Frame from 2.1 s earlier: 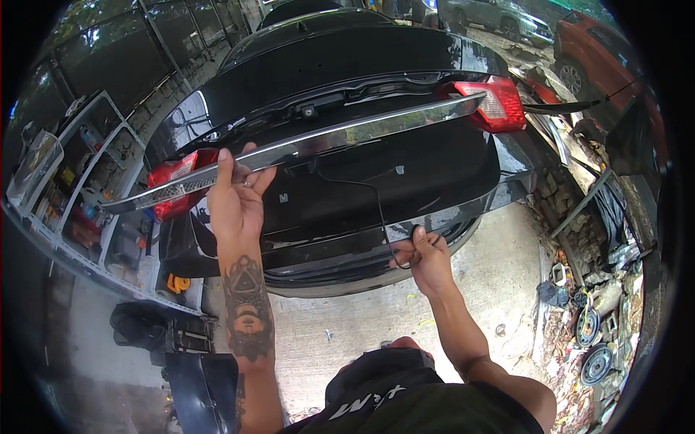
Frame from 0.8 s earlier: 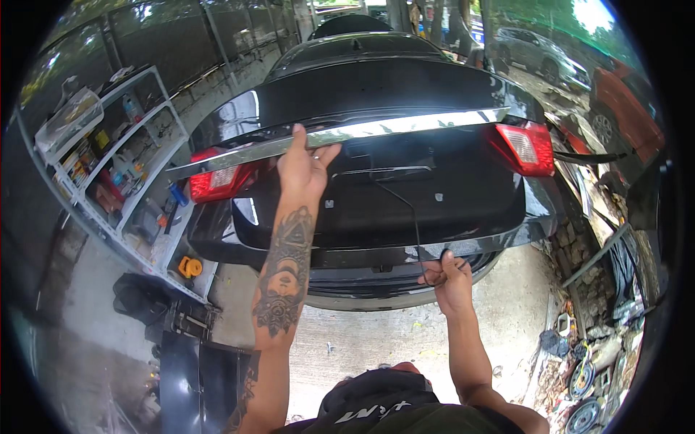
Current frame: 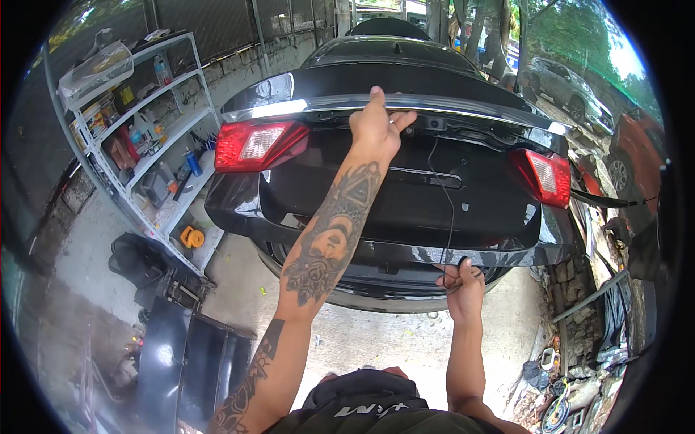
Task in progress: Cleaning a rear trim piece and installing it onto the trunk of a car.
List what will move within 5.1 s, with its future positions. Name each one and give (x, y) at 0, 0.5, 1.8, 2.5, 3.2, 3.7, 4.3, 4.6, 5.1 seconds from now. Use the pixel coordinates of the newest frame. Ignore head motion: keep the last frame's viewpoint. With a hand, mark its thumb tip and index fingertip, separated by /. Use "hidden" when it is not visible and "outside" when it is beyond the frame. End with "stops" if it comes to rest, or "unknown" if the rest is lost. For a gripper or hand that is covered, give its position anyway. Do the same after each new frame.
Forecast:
long chrome trim strip with camera: (404, 104) (425, 105) (432, 115) (436, 121) (434, 119) (437, 121) (437, 121) (442, 122) (435, 118)
black car trunk lid: (410, 184) (413, 183) (424, 179) (423, 180) (423, 180) (419, 178) (416, 179) (417, 180) (410, 177)
left hand: (374, 88)/(387, 97) (401, 90)/(415, 96) (385, 100)/(397, 106) (389, 107)/(397, 110) (398, 111)/(402, 112) (404, 115)/(405, 123) (406, 119)/(402, 134) (399, 135)/(388, 130) (368, 126)/(377, 103)
right hand: (469, 257)/(450, 265) (471, 255)/(452, 265) (456, 256)/(431, 267) (451, 256)/(429, 262) (451, 257)/(426, 264) (451, 256)/(429, 264) (453, 258)/(432, 270) (455, 259)/(433, 271) (466, 263)/(442, 283)

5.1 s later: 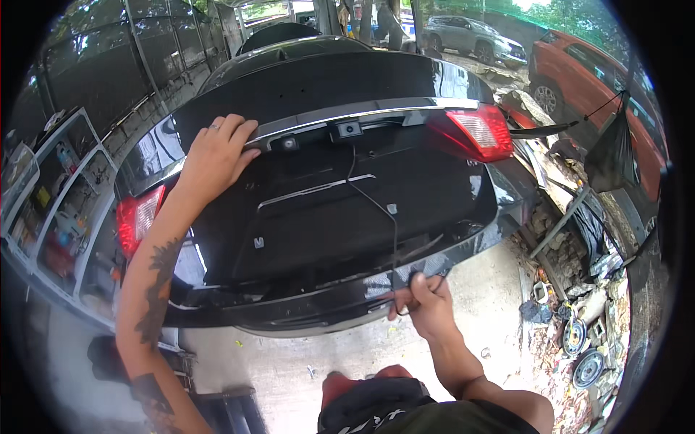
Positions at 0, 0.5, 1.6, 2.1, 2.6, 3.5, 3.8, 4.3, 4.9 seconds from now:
long chrome trim strip with camera: (326, 115) (317, 114) (331, 101) (336, 92) (331, 37) (299, 51) (317, 47) (290, 13) (218, 25)
thin black camera cable: (393, 219) (411, 208) hidden (408, 172) (456, 211) (385, 192) (376, 192) (357, 185) (373, 131)
black car trunk lid: (320, 193) (319, 192) (317, 168) stops
left hand: (250, 154)/(251, 124) (249, 153)/(253, 123) (242, 145)/(251, 110) (220, 135)/(249, 88) (190, 102)/(219, 59) (194, 106)/(215, 62) (175, 111)/(199, 69) (142, 109)/(154, 76) (164, 99)/(175, 59)
right hand: (420, 270)/(400, 302) (451, 277)/(444, 279) unknown

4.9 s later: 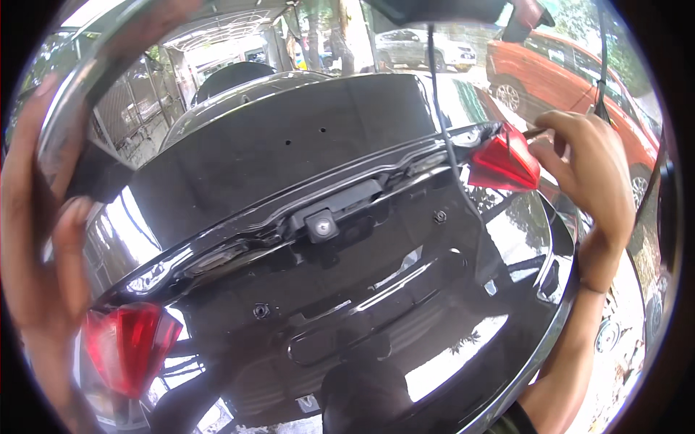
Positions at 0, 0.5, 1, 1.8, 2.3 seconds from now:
long chrome trim strip with camera: (147, 22) (183, 23) hidden hidden (208, 24)
thin black camera cable: (478, 222) (355, 331) hidden hidden (348, 328)
right hand: (540, 144)/(548, 132) (370, 232)/(349, 206) (343, 231)/(326, 207) (346, 231)/(328, 208) (395, 200)/(395, 173)

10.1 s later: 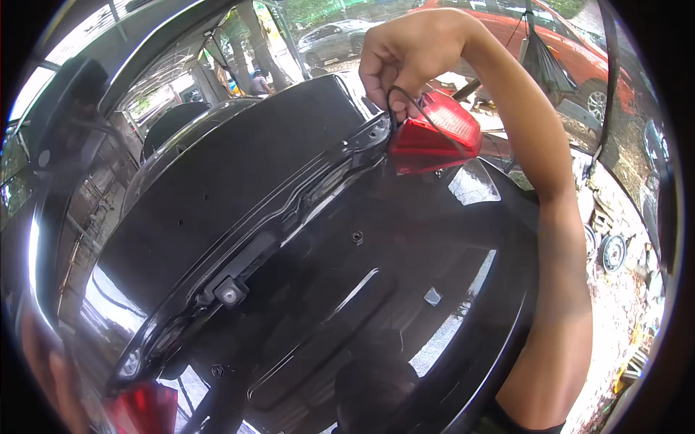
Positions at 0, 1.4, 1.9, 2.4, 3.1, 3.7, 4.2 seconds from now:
long chrome trim strip with camera: hidden (80, 137) (70, 153) (82, 155) (80, 144) (48, 180) (45, 260)
thin black camera cable: (456, 146) (567, 279) (528, 311) (535, 335) (208, 387) (211, 401) (231, 391)
right hand: (400, 110)/(392, 105) (350, 80)/(340, 76) (241, 164)/(226, 163) (242, 156)/(232, 155) (421, 298)/(424, 274) (299, 252)/(305, 237) (280, 267)/(262, 266)

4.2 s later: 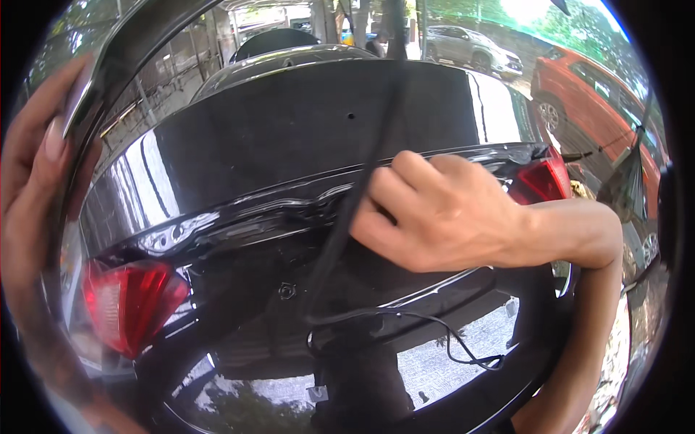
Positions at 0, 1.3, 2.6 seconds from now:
long chrome trim strip with camera: (147, 33) (99, 128) (149, 38)
thin black camera cable: (315, 317) (340, 303) (342, 293)
left hand: (64, 130)/(107, 94) outside/(296, 2) (77, 123)/(105, 67)
right hand: (400, 208)/(389, 197) (396, 206)/(388, 196) (566, 411)/(595, 352)

